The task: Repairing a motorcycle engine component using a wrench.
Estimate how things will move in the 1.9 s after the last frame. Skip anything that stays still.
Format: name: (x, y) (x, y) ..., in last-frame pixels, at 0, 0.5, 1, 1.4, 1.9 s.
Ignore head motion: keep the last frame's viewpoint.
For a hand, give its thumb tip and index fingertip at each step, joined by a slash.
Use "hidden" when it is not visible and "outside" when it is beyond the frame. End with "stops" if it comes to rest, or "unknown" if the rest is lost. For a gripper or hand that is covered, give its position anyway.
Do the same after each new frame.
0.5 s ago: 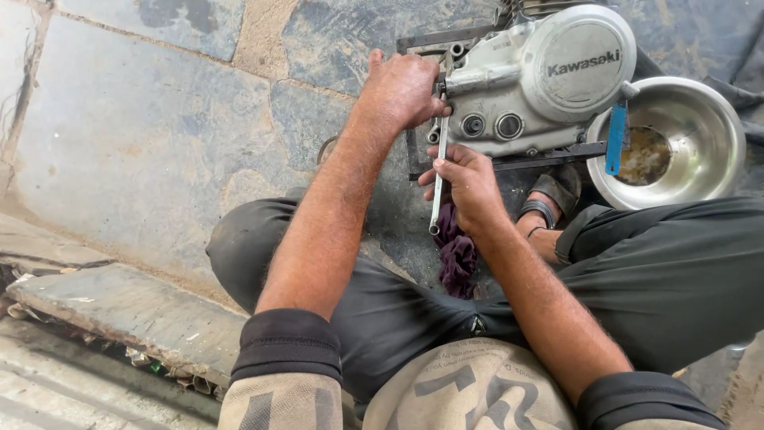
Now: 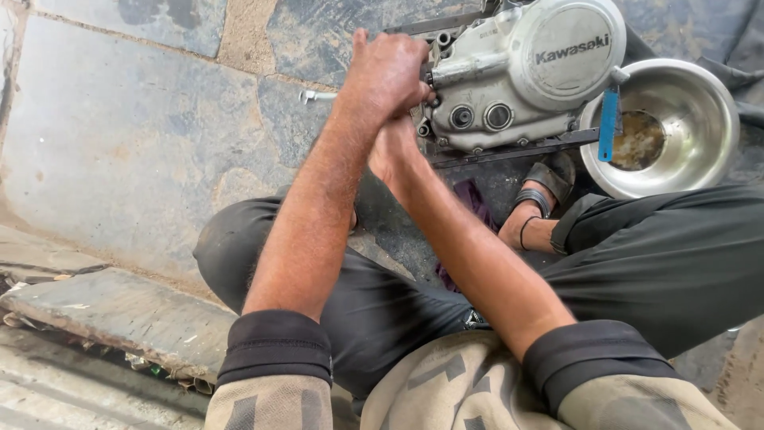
silver ring wrench: (325, 96) (443, 150) (398, 126) (431, 151) (401, 148)
right hand: (390, 130)/(384, 128) (440, 145)/(432, 146) (386, 132)/(384, 121) (431, 141)/(420, 142) (401, 145)/(390, 145)

